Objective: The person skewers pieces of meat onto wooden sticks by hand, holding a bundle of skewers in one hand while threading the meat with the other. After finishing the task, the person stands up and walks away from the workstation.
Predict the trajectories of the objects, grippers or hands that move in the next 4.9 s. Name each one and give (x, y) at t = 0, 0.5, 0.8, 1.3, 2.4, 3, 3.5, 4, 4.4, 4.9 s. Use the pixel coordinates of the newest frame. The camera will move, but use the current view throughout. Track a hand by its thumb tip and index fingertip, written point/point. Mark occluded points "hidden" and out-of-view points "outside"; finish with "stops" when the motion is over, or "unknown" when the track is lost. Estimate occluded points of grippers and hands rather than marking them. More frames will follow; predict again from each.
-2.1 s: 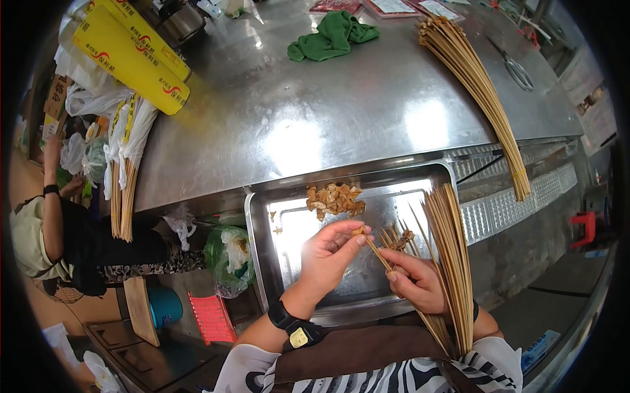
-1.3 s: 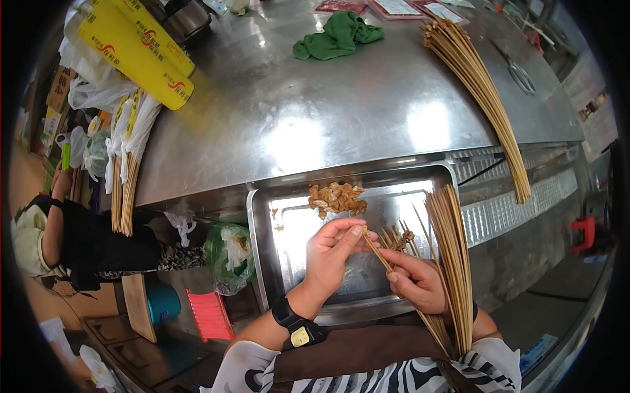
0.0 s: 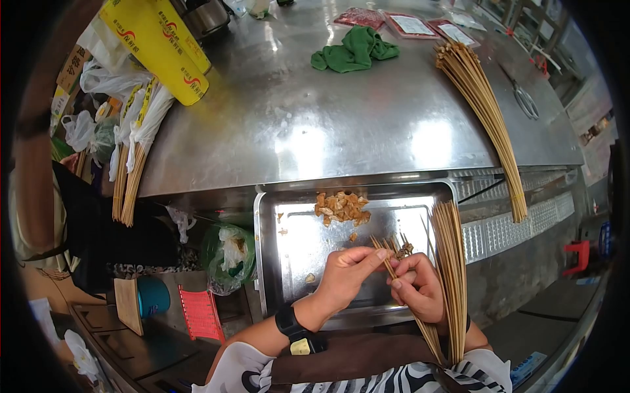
large bundle of bare wooden skewers: (453, 272) (460, 274) (453, 277) (450, 279) (465, 276) (467, 269) (466, 268) (465, 268) (467, 268) (465, 273)
small bunch of meat-tipped skewers: (414, 309) (426, 310) (426, 311) (425, 314) (430, 306) (424, 294) (426, 296) (427, 294) (428, 295) (424, 300)
single wooden skewer: hidden hidden hidden (444, 287) (425, 302) (420, 289) (419, 291) (420, 290) (422, 292) (417, 297)
small piece of brown meat: (385, 254) (400, 256) hidden hidden hidden hidden hidden hidden hidden hidden
small piece of brown meat: hidden hidden hidden hidden hidden hidden hidden hidden (367, 217) (372, 229)
left hand: (382, 255)/(389, 254) (381, 254)/(384, 247) (406, 239)/(409, 220) (420, 232)/(419, 218) (392, 243)/(391, 228) (350, 234)/(349, 227) (356, 225)/(355, 216) (369, 218)/(369, 210) (368, 217)/(366, 214) (367, 230)/(370, 220)
right hand: (397, 283)/(400, 273) (395, 307)/(388, 294) (384, 313)/(373, 304) (381, 311)/(371, 302) (411, 272)/(398, 259) (410, 271)/(403, 247) (411, 272)/(401, 248) (409, 273)/(402, 247) (411, 274)/(403, 249) (406, 281)/(398, 255)

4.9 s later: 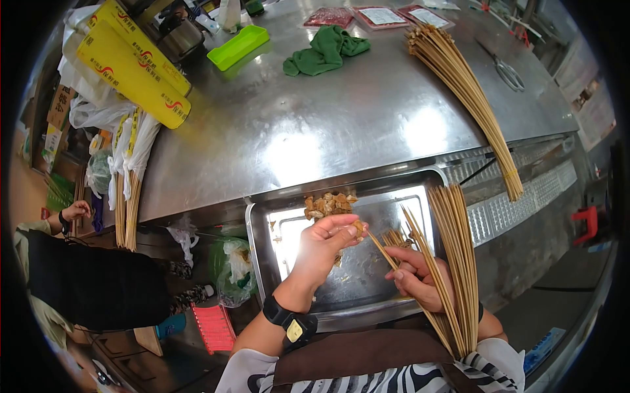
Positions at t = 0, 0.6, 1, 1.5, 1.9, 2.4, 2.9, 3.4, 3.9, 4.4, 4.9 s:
small piece of brown meat: (359, 227) (367, 228) (362, 230) (363, 224) (361, 225) (364, 226) (369, 228) (377, 234) (372, 229) (374, 233) (385, 236)
left hand: (354, 228)/(357, 218) (361, 230)/(364, 216) (356, 230)/(359, 218) (357, 227)/(361, 216) (355, 225)/(359, 218) (360, 226)/(362, 219) (363, 229)/(367, 221) (370, 235)/(375, 228) (363, 228)/(369, 222) (366, 231)/(374, 229) (375, 240)/(385, 234)
right hand: (398, 276)/(388, 250) (398, 273)/(388, 250) (396, 274)/(387, 250) (395, 274)/(385, 251) (395, 275)/(385, 249) (397, 271)/(386, 249) (399, 270)/(389, 247) (400, 268)/(389, 245) (396, 271)/(385, 246) (396, 270)/(390, 249) (402, 264)/(405, 256)

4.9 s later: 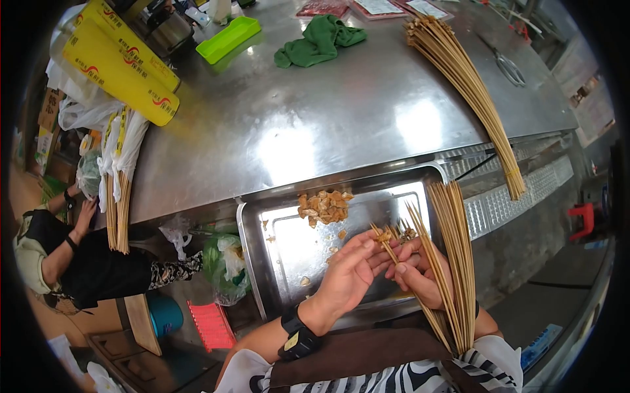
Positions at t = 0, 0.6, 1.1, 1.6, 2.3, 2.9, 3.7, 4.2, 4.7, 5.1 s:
small bunch of meat-tipped skewers: (418, 291) (418, 292) (419, 293) (416, 294) (415, 296) (428, 294) (418, 305) (418, 289) (418, 292) (417, 298)
left hand: (373, 242)/(383, 236) (375, 253)/(376, 251) (369, 252)/(372, 249) (367, 235)/(382, 234) (378, 247)/(386, 245) (383, 241)/(385, 237) (374, 241)/(376, 239) (342, 217)/(342, 209) (349, 203)/(347, 197) (343, 211)/(346, 202)
right hand: (401, 267)/(404, 259) (399, 268)/(399, 259) (401, 268)/(401, 260) (395, 272)/(397, 266) (394, 273)/(397, 267) (396, 306)/(389, 300) (401, 280)/(386, 260) (404, 265)/(395, 236) (401, 266)/(391, 241) (401, 272)/(390, 245)

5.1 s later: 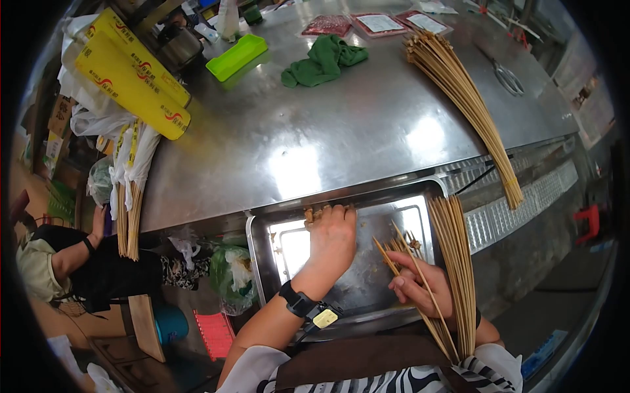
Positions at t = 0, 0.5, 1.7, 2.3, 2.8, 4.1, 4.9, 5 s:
small bunch of meat-tipped skewers: (416, 305) (416, 310) (415, 306) (412, 303) (410, 303) (410, 305) (404, 308) (404, 308)
small piece of brown meat: hidden (360, 235) (364, 235) (363, 235) (362, 235) (370, 244) stops
left hand: (347, 223)/(350, 215) (354, 236)/(357, 230) (363, 242)/(365, 228) (363, 241)/(363, 230) (363, 241)/(362, 230) (372, 249)/(371, 238) (357, 236)/(366, 231) (355, 237)/(367, 232)

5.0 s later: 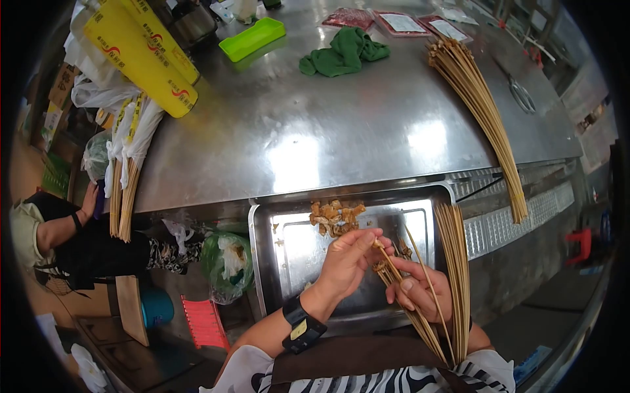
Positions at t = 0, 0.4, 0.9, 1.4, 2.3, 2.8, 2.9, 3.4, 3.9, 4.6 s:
large bundle of bare wooden skewers: (456, 276) (458, 279) (461, 282) (462, 282) (464, 288) (461, 288) (460, 287) (445, 288) (454, 287) (459, 284)
small bunch of meat-tipped skewers: (411, 311) (414, 316) (417, 319) (421, 317) (430, 336) (423, 330) (424, 330) (413, 333) (415, 326) (413, 305)
single wooden skewer: hidden hidden hidden hidden (444, 303) (431, 311) (432, 309) (425, 303) (422, 308) (418, 297)
small piece of brown meat: (377, 244) (379, 248) (390, 251) (400, 263) hidden hidden hidden hidden hidden hidden
left hand: (366, 236)/(378, 232) (368, 239)/(386, 239) (381, 246)/(399, 247) (398, 261)/(413, 262) (437, 254)/(441, 233) (417, 260)/(415, 255) (421, 255)/(421, 247) (416, 257)/(416, 253) (409, 265)/(406, 262) (377, 248)/(377, 231)
right hand: (406, 281)/(391, 260) (408, 288)/(392, 265) (413, 287)/(406, 267) (413, 285)/(414, 277) (392, 315)/(376, 309) (393, 311)/(378, 305) (392, 310)/(378, 305) (376, 316)/(363, 311) (399, 288)/(384, 290) (409, 276)/(401, 253)

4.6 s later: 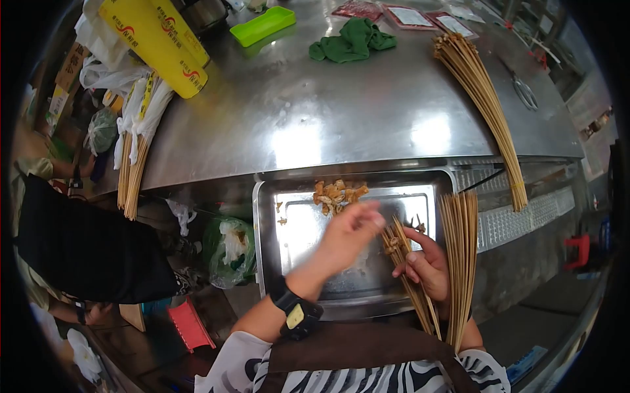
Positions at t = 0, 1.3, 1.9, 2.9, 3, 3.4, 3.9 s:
large bundle of bare wooden skewers: (461, 265) (464, 244) (462, 244) (461, 237) (460, 237) (460, 232) (456, 231)
small bunch of meat-tipped skewers: (414, 285) (421, 264) (419, 263) (419, 261) (419, 261) (419, 257) (417, 254)
single wooden skewer: (419, 277) (423, 255) (420, 254) (421, 251) (421, 251) (420, 247) (416, 244)
small piece of brown meat: hidden (380, 200) (381, 194) (390, 193) (391, 193) (388, 190) (384, 187)
left hand: (380, 225)/(380, 210) (374, 199)/(378, 190) (379, 192)/(382, 184) (385, 196)/(391, 188) (385, 197)/(392, 189) (382, 188)/(387, 183) (379, 183)/(387, 183)
right hand: (411, 255)/(403, 232) (412, 235)/(401, 215) (407, 234)/(396, 214) (411, 228)/(399, 207) (411, 228)/(400, 206) (408, 225)/(398, 205) (405, 225)/(395, 205)

